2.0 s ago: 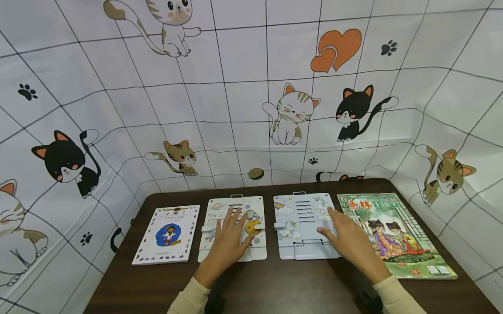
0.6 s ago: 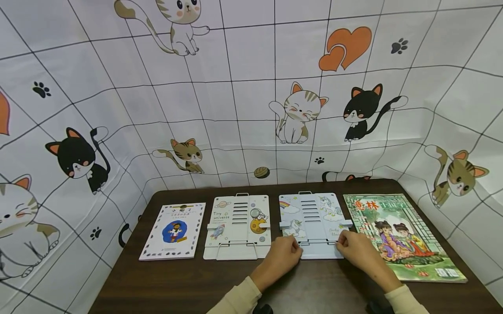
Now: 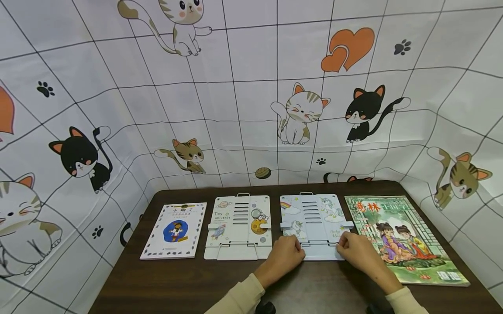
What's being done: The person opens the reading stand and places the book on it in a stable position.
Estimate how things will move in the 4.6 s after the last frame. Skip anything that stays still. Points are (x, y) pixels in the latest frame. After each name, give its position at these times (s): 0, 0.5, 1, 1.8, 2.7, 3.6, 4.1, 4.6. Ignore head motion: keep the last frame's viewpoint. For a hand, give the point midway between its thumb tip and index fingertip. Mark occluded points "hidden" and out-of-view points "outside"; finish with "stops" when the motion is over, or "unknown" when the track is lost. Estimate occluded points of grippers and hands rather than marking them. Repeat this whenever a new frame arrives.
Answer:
left hand: (297, 249) (297, 246) (294, 247) (296, 248) (287, 222) (279, 211) stops
right hand: (336, 247) (335, 246) (334, 245) (334, 247) (336, 220) (337, 208) stops

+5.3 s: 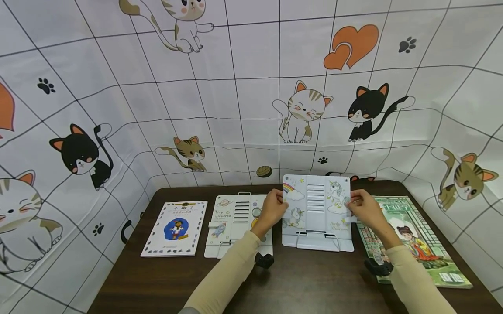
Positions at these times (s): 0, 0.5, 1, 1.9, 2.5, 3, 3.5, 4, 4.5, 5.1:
light blue unicorn reading stand: (317, 212) (317, 208) (315, 208) (310, 207) (303, 209) (299, 209) (300, 209) (301, 208) (298, 206) (302, 210)
left hand: (282, 200) (281, 197) (280, 196) (278, 185) (283, 177) (285, 176) (287, 183) (307, 207) (304, 207) (302, 207)
right hand: (343, 199) (346, 199) (344, 202) (337, 215) (319, 225) (307, 226) (308, 226) (305, 226) (301, 225) (313, 171)

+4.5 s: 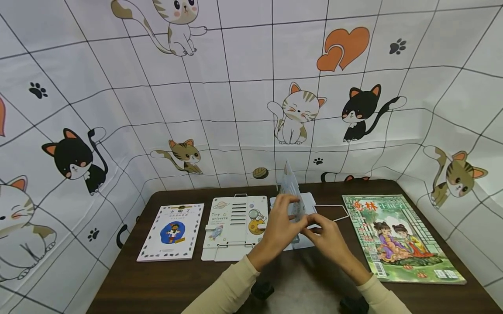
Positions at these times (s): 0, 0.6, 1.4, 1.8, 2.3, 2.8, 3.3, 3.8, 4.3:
light blue unicorn reading stand: (294, 207) (298, 210) (303, 210) stops
left hand: (300, 207) (298, 207) (288, 203) (277, 191) (271, 184) stops
right hand: (297, 225) (309, 172) (318, 169) (326, 173) (326, 176) (311, 236) (312, 277) (313, 275) (313, 269)

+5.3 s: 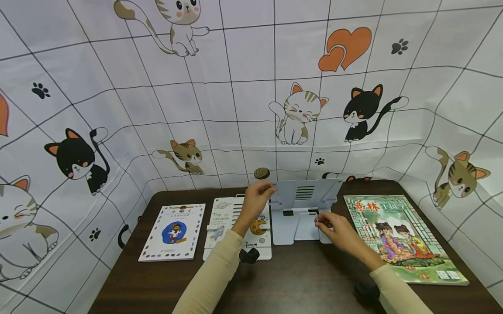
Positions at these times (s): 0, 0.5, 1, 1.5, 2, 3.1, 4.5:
light blue unicorn reading stand: (305, 210) (305, 211) (304, 214) (305, 214) (306, 214) (309, 214) (314, 217)
left hand: (273, 186) (273, 189) (275, 199) (276, 199) (270, 198) (279, 209) (315, 236)
right hand: (312, 223) (310, 219) (310, 219) (315, 216) (341, 197) (343, 183) (322, 169)

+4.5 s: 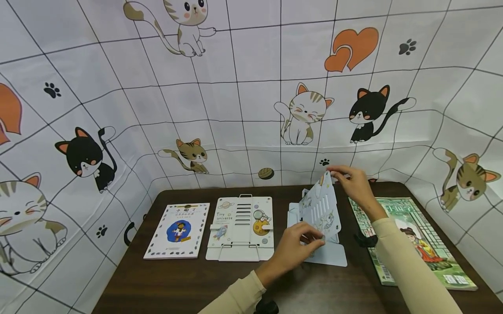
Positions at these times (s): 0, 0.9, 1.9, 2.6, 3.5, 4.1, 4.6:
light blue unicorn reading stand: (318, 218) (318, 219) (321, 218) (322, 217) (322, 204) (313, 198) (313, 198)
left hand: (319, 237) (305, 187) (313, 184) (304, 184) (288, 188) (280, 191) (280, 189)
right hand: (326, 170) (331, 244) (316, 246) (331, 242) (350, 204) (340, 191) (343, 192)

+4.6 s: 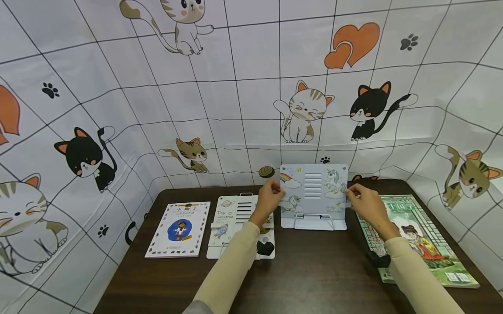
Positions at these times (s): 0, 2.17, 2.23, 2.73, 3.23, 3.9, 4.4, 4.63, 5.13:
green illustrated magazine: (411, 238) (404, 240) (404, 240) (403, 238) (404, 229) (391, 210) (377, 190) (368, 182) (340, 170)
left hand: (280, 188) (364, 250) (364, 251) (364, 255) (359, 245) (343, 227) (327, 209) (318, 197) (299, 178)

